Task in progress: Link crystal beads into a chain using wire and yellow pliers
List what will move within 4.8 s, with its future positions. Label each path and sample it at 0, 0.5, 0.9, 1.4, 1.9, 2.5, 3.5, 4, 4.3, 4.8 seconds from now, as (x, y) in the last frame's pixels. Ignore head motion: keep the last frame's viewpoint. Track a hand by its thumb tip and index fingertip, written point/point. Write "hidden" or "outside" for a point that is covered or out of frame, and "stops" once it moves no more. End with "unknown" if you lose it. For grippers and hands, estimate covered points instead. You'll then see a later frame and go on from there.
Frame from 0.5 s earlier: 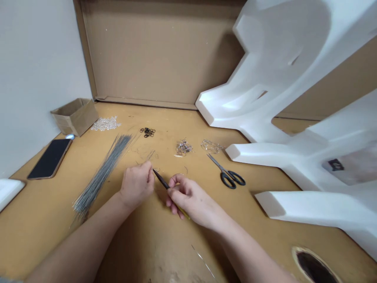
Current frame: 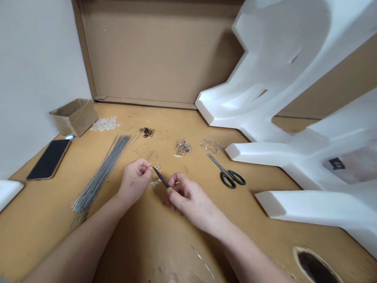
crystal bead chain on wire: (155, 180) (153, 179) (151, 177) (152, 177) (152, 178) (152, 178) hidden hidden (155, 183) (156, 172)
yellow-handled pliers: (168, 188) (167, 187) (167, 187) (168, 187) (167, 187) (168, 187) (168, 192) (171, 196) (173, 191) (177, 187)
left hand: (151, 167)/(150, 172) (151, 166)/(149, 169) (150, 165)/(148, 168) (151, 166)/(149, 169) (151, 166)/(149, 169) (152, 166)/(150, 169) (151, 176)/(152, 177) (152, 180)/(154, 181) (153, 175)/(153, 181) (158, 172)/(161, 168)
right hand: (168, 190)/(171, 187) (165, 190)/(167, 184) (165, 187)/(168, 184) (166, 187)/(169, 184) (166, 188)/(168, 184) (166, 190)/(169, 184) (170, 196)/(170, 196) (174, 202)/(171, 200) (177, 196)/(177, 193) (178, 191)/(179, 185)

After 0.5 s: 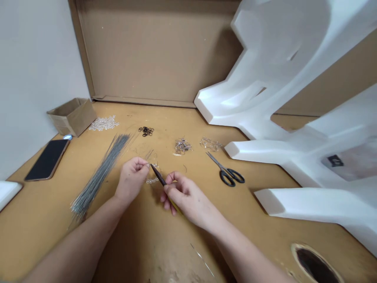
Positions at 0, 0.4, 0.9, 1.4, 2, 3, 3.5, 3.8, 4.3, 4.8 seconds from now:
crystal bead chain on wire: (152, 178) (151, 177) (151, 176) (151, 177) (151, 177) hidden hidden (154, 182) (156, 171) (157, 173)
yellow-handled pliers: (166, 186) (167, 186) (167, 186) (167, 186) (167, 186) (168, 192) (171, 195) (172, 190) (177, 186) (176, 188)
left hand: (150, 165)/(148, 169) (150, 165)/(148, 167) (150, 165)/(148, 168) (151, 165)/(148, 169) (151, 165)/(149, 169) (150, 176)/(151, 176) (151, 179)/(153, 180) (153, 174)/(153, 180) (157, 171)/(160, 167) (155, 170)/(157, 169)
right hand: (164, 189)/(166, 184) (165, 187)/(168, 183) (166, 187)/(168, 183) (166, 188)/(167, 183) (166, 189)/(168, 183) (169, 196)/(169, 196) (173, 201)/(171, 199) (176, 196)/(177, 192) (177, 190)/(178, 185) (179, 192)/(178, 185)

